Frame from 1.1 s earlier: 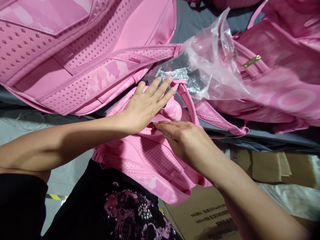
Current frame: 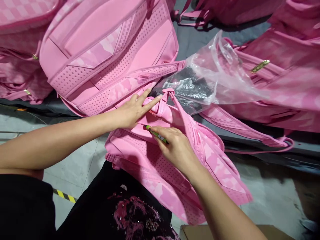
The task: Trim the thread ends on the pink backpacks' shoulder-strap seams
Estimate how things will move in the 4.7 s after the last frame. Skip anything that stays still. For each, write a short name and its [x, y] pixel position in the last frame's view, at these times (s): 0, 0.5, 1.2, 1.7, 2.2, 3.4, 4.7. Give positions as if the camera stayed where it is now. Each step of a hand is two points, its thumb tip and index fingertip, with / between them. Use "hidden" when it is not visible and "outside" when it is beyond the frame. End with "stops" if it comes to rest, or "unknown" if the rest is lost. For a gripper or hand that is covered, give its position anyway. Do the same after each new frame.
green pen-shaped thread trimmer: [157, 135] [151, 132] [145, 130] [146, 129] [147, 128] hidden hidden
pink backpack with checkered base: [173, 163] [173, 159] [167, 155] [166, 155] [161, 156] [164, 148] [157, 164]
left hand: [135, 117]/[160, 97] [137, 117]/[160, 96] [135, 115]/[159, 96] [135, 115]/[160, 97] [133, 115]/[158, 97] [127, 114]/[158, 95] [135, 115]/[158, 98]
right hand: [156, 135]/[147, 129] [149, 132]/[142, 126] [145, 130]/[140, 125] [145, 130]/[141, 125] [146, 131]/[140, 124] [212, 79]/[204, 81] [164, 124]/[158, 125]

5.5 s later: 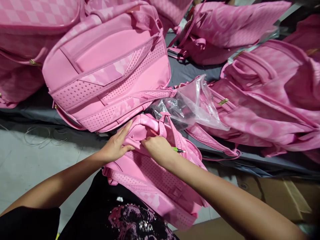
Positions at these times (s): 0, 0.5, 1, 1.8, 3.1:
pink backpack with checkered base: [155, 173] [155, 178] [157, 177] [157, 166] hidden
left hand: [132, 146]/[133, 120] [129, 144]/[129, 119] [130, 141]/[130, 129] [102, 56]/[77, 27] unknown
right hand: [148, 145]/[146, 148] [132, 142]/[135, 140] unknown

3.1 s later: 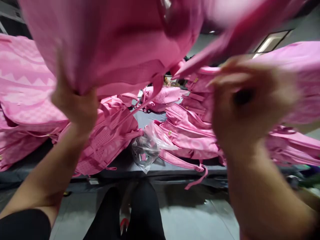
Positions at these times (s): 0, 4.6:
pink backpack with checkered base: [120, 40] [145, 118]
pink shark-print backpack: [27, 87] [135, 195]
right hand: [195, 95]/[184, 107] [163, 179]/[165, 186]

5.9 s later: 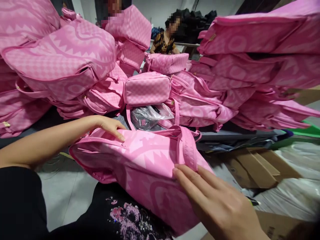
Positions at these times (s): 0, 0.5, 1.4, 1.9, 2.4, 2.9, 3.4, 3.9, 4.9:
green pen-shaped thread trimmer: hidden [192, 136] [155, 171] hidden hidden hidden [155, 119] [150, 115] [141, 106]
pink shark-print backpack: [142, 170] [133, 136] [122, 145] [126, 147] [126, 146] [125, 143] [126, 138] [123, 142] [120, 138]
left hand: [124, 142]/[127, 138] [92, 173]/[82, 147] [109, 119]/[104, 121] [100, 136]/[91, 131] [141, 124]/[135, 123] [130, 121]/[123, 115] [131, 119]/[128, 119] [130, 120]/[127, 120] [112, 102]/[110, 101]
right hand: [191, 183]/[175, 172] [179, 127]/[183, 113] [148, 150]/[147, 149] [158, 133]/[156, 127] [153, 131]/[151, 127] [150, 132]/[148, 132] [134, 122]/[135, 123] [132, 122]/[132, 125] [121, 107]/[121, 109]

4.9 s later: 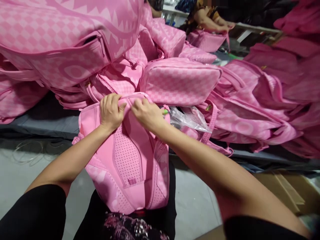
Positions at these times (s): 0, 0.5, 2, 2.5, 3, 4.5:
green pen-shaped thread trimmer: [165, 112] [167, 124] [170, 140] [166, 140] [181, 157] [184, 168]
pink shark-print backpack: [127, 153] [128, 150] [126, 142] [124, 141] [132, 153] [170, 172]
left hand: [123, 101]/[120, 97] [160, 132]/[155, 130] [147, 134]/[143, 138] [148, 136]/[143, 137] [149, 133]/[138, 124] [160, 141]/[178, 126]
right hand: [135, 109]/[133, 110] [158, 105]/[164, 97] [155, 134]/[155, 138] [153, 135]/[154, 137] [164, 145]/[168, 133] [172, 161]/[175, 151]

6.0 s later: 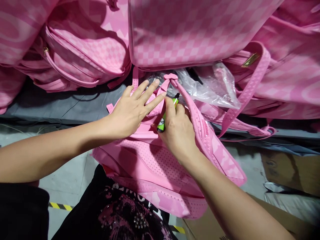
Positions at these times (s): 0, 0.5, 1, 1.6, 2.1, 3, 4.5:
green pen-shaped thread trimmer: [167, 115] [183, 135] [166, 132] [162, 136] [142, 138] [141, 135] [133, 137]
pink shark-print backpack: [165, 153] [165, 155] [154, 153] [151, 155] [159, 162] [163, 162] [167, 156]
left hand: [140, 116]/[165, 95] [147, 114]/[168, 94] [145, 111]/[166, 88] [144, 111]/[165, 90] [120, 127]/[136, 90] [120, 118]/[141, 96] [117, 119]/[133, 90]
right hand: [164, 121]/[164, 98] [169, 132]/[177, 107] [156, 134]/[152, 131] [153, 135]/[150, 132] [136, 138]/[132, 132] [133, 136]/[130, 130] [128, 137]/[124, 130]

